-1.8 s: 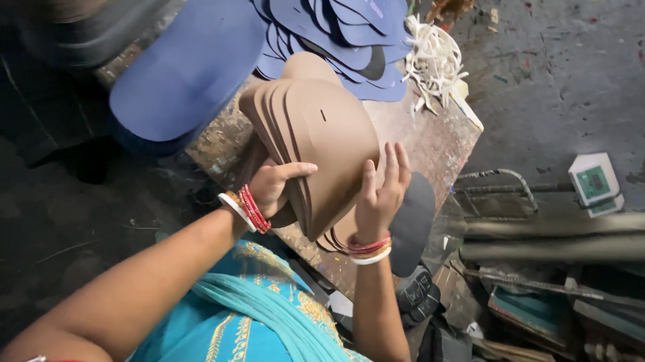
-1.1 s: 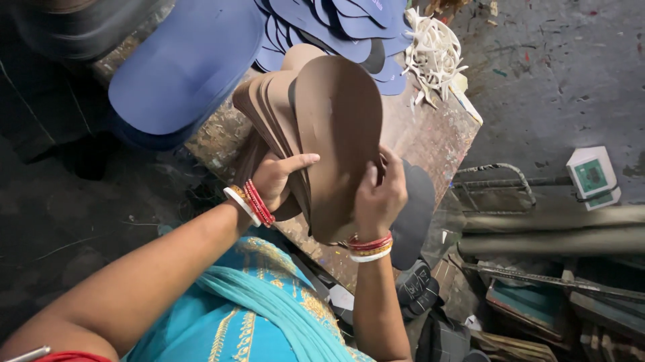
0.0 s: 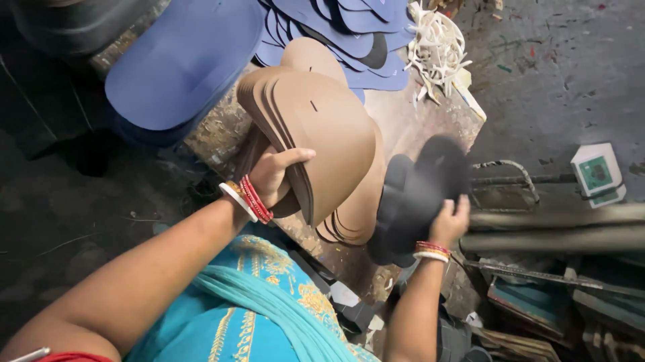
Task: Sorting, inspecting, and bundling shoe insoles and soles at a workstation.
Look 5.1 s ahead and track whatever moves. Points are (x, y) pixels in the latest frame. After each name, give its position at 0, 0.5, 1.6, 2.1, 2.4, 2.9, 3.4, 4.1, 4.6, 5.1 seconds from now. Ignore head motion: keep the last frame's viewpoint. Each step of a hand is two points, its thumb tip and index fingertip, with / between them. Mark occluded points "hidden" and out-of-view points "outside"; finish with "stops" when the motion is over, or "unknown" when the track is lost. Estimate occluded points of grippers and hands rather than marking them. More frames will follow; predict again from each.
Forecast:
black insole: (428, 196) (409, 210) (456, 210) (423, 193) (423, 193) (423, 193) (423, 193) (423, 193) hidden hidden
tan insole: (324, 143) (338, 146) (338, 146) (337, 148) (338, 144) (343, 143) (334, 140) (360, 211) stops
black insole: hidden hidden hidden hidden hidden hidden hidden (338, 143) (446, 174) (418, 199)
left hand: (309, 153)/(317, 135) (315, 157)/(323, 143) (311, 155)/(322, 140) (312, 156)/(322, 143) (309, 153)/(320, 143) (316, 160)/(324, 147) (315, 157)/(322, 144) (312, 157)/(317, 143) (309, 155)/(313, 141) (314, 157)/(320, 140)
right hand: (450, 199)/(464, 194) (407, 219)/(435, 215) (471, 213)/(481, 206) (350, 188)/(363, 180) (398, 191)/(402, 172) (400, 160)/(396, 142) (369, 159)/(395, 140) (385, 170)/(391, 159) (471, 194)/(481, 184) (370, 155)/(382, 135)

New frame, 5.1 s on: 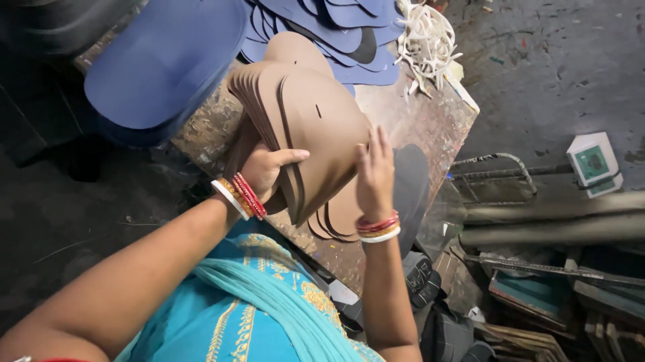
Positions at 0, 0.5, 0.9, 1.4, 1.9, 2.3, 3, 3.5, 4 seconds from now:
stack of tan and black insoles: (300, 136) (298, 134) (269, 127) (286, 134) (294, 134) (284, 130) (279, 131) (297, 133) (272, 124)
tan insole: (326, 141) (378, 165) hidden hidden hidden hidden hidden hidden hidden
tan insole: hidden (317, 135) (326, 134) (349, 195) (349, 195) hidden hidden hidden hidden
black insole: hidden hidden hidden (323, 134) (402, 193) (407, 196) (407, 196) hidden hidden
tan insole: hidden hidden hidden hidden (312, 133) (321, 134) (339, 204) (339, 204) hidden
black insole: hidden hidden hidden hidden hidden hidden (332, 140) (398, 195) (398, 195)
tan insole: hidden hidden hidden hidden hidden hidden hidden (316, 135) (358, 131)
left hand: (303, 153)/(308, 136) (301, 151)/(305, 133) (301, 152)/(305, 133) (300, 150)/(300, 127) (294, 145)/(301, 132) (302, 151)/(306, 129) (299, 150)/(302, 132) (296, 145)/(305, 136) (293, 141)/(300, 131)
right hand: (360, 149)/(371, 129) (403, 165)/(412, 148) (354, 158)/(375, 137) (375, 157)/(374, 142) (436, 186)/(453, 186) (354, 146)/(366, 124) (373, 153)/(379, 148) (414, 165)/(440, 154) (391, 157)/(400, 138)

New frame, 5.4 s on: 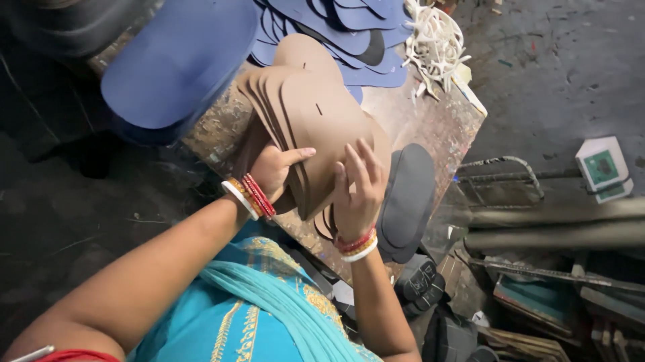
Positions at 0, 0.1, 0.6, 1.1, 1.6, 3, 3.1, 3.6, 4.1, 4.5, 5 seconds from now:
stack of tan and black insoles: (304, 136) (303, 135) (294, 136) (292, 132) (292, 127) (296, 127) (303, 133) (309, 136) (303, 136) (303, 132) (307, 136)
tan insole: (322, 136) (323, 137) (328, 137) (399, 137) (354, 228) hidden hidden hidden hidden hidden hidden
black insole: hidden hidden hidden (320, 137) (373, 150) (426, 170) hidden hidden hidden hidden hidden
tan insole: hidden hidden hidden hidden (302, 128) (356, 223) (356, 223) (356, 223) hidden hidden hidden
black insole: hidden hidden hidden hidden hidden (372, 149) (429, 163) (415, 191) (415, 191) hidden hidden
tan insole: hidden hidden hidden hidden hidden (304, 126) (314, 133) (329, 139) (361, 197) (361, 197) hidden
black insole: hidden hidden hidden hidden hidden hidden hidden hidden (331, 137) (437, 156) (417, 201)
left hand: (310, 152)/(317, 137) (309, 153)/(315, 137) (309, 153)/(316, 136) (301, 150)/(309, 141) (305, 148)/(310, 134) (310, 148)/(316, 139) (305, 144)/(313, 137) (313, 148)/(323, 138) (307, 146)/(315, 141) stops
right hand: (344, 165)/(356, 147) (352, 160)/(368, 141) (351, 158)/(378, 140) (421, 166)/(436, 152) (403, 177)/(413, 183) (406, 181)/(412, 183) (454, 190)/(454, 191) (360, 159)/(376, 141) (393, 168)/(412, 158) (450, 186)/(455, 194) (351, 156)/(362, 129)

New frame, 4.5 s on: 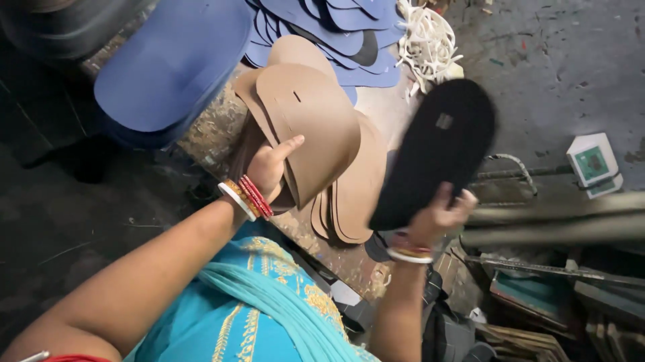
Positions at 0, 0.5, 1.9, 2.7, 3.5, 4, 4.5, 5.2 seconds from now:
stack of tan and black insoles: (301, 131) (306, 135) (316, 135) hidden hidden hidden hidden hidden
thick stack of tan and black insoles: (299, 52) (299, 52) (299, 52) (299, 52) (293, 126) (311, 141) (308, 151) (301, 154)
black insole: (435, 153) (416, 198) (416, 198) hidden hidden hidden hidden hidden
tan insole: (310, 129) (320, 134) (353, 201) hidden hidden hidden hidden hidden
tan insole: hidden hidden (319, 135) (371, 171) (371, 171) (371, 171) (371, 171) hidden
black insole: hidden hidden hidden (323, 147) (412, 200) stops
tan insole: hidden hidden hidden hidden (302, 123) (322, 137) (318, 150) (363, 169)
left hand: (299, 140)/(309, 134) (303, 141)/(316, 139) (309, 145)/(319, 142) (309, 143)/(321, 136) (274, 102)/(266, 83) (321, 126)/(316, 122) (306, 162)/(313, 158) (300, 157)/(304, 153)
right hand: (448, 183)/(454, 190) (350, 154)/(360, 127) (360, 166)/(372, 146) (342, 187)/(349, 177) (351, 164)/(356, 149) (338, 168)/(342, 148) (339, 164)/(354, 149) (354, 169)/(363, 152)

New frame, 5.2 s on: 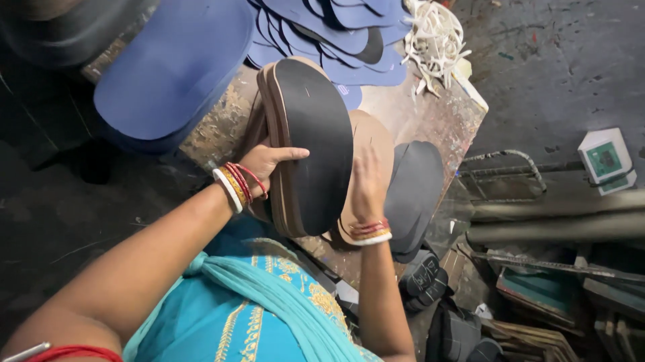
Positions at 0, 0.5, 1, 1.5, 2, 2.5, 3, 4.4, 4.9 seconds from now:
thick stack of tan and black insoles: (302, 149) (304, 147) (287, 147) (283, 146) (300, 147) (299, 147) (296, 144) (284, 145) (309, 146)
black insole: (315, 146) (424, 185) (406, 195) (406, 195) hidden hidden hidden hidden hidden
tan insole: hidden (304, 145) (301, 132) (310, 142) (376, 149) (346, 177) (346, 177) hidden hidden
black insole: hidden hidden hidden (284, 87) (316, 142) (304, 147) (404, 147) (413, 183) hidden
tan insole: hidden hidden hidden hidden hidden hidden (287, 143) (316, 204) (316, 204)
black insole: hidden hidden hidden hidden hidden hidden hidden (329, 141) (405, 183)
left hand: (302, 152)/(306, 149) (299, 149)/(305, 145) (302, 149)/(304, 146) (301, 149)/(305, 147) (300, 147)/(303, 146) (301, 155)/(312, 146) (290, 138)/(298, 141) (302, 155)/(304, 157) (300, 154)/(307, 152)
right hand: (357, 164)/(366, 147) (443, 201)/(456, 186) (334, 169)/(335, 149) (358, 166)/(367, 146) (410, 161)/(413, 148) (327, 160)/(338, 137) (423, 185)/(437, 163) (379, 163)/(393, 146) (387, 159)/(392, 144)

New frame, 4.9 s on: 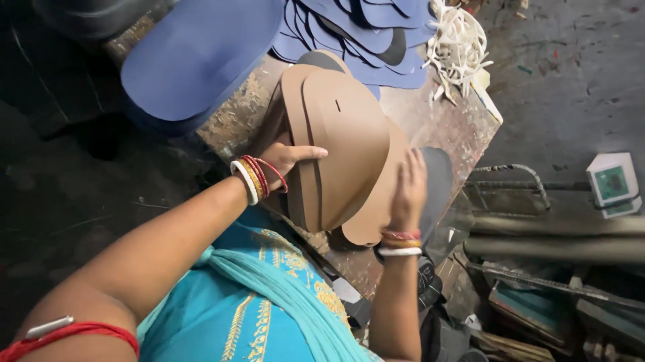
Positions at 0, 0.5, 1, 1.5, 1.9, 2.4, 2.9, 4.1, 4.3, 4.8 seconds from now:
thick stack of tan and black insoles: (331, 146) (317, 146) (314, 144) (326, 147) (324, 142) (299, 139) (320, 144) (326, 144) stops
tan insole: (345, 143) (346, 153) (383, 141) (419, 172) (419, 172) hidden hidden hidden hidden hidden
black insole: hidden hidden (332, 132) (349, 153) (422, 200) (429, 205) hidden hidden hidden hidden
tan insole: hidden hidden hidden hidden (334, 142) (346, 151) (414, 160) (393, 172) stops
black insole: hidden hidden hidden hidden hidden (302, 95) (336, 142) (451, 178) (423, 199) (425, 203)
left hand: (321, 153)/(326, 152) (320, 154)/(323, 152) (320, 151)/(323, 144) (319, 155)/(323, 148) (314, 146)/(322, 141) (316, 149)/(322, 141) (313, 144)/(320, 139) (317, 150)/(324, 137) (321, 150)/(327, 139) (322, 150)/(328, 140)
right hand: (403, 166)/(409, 152) (399, 161)/(398, 151) (412, 162)/(427, 145) (391, 169)/(388, 167) (434, 190)/(455, 190) (376, 155)/(393, 138) (432, 164)/(437, 157) (471, 196)/(487, 186) (413, 197)/(435, 187) (368, 184)/(375, 178)

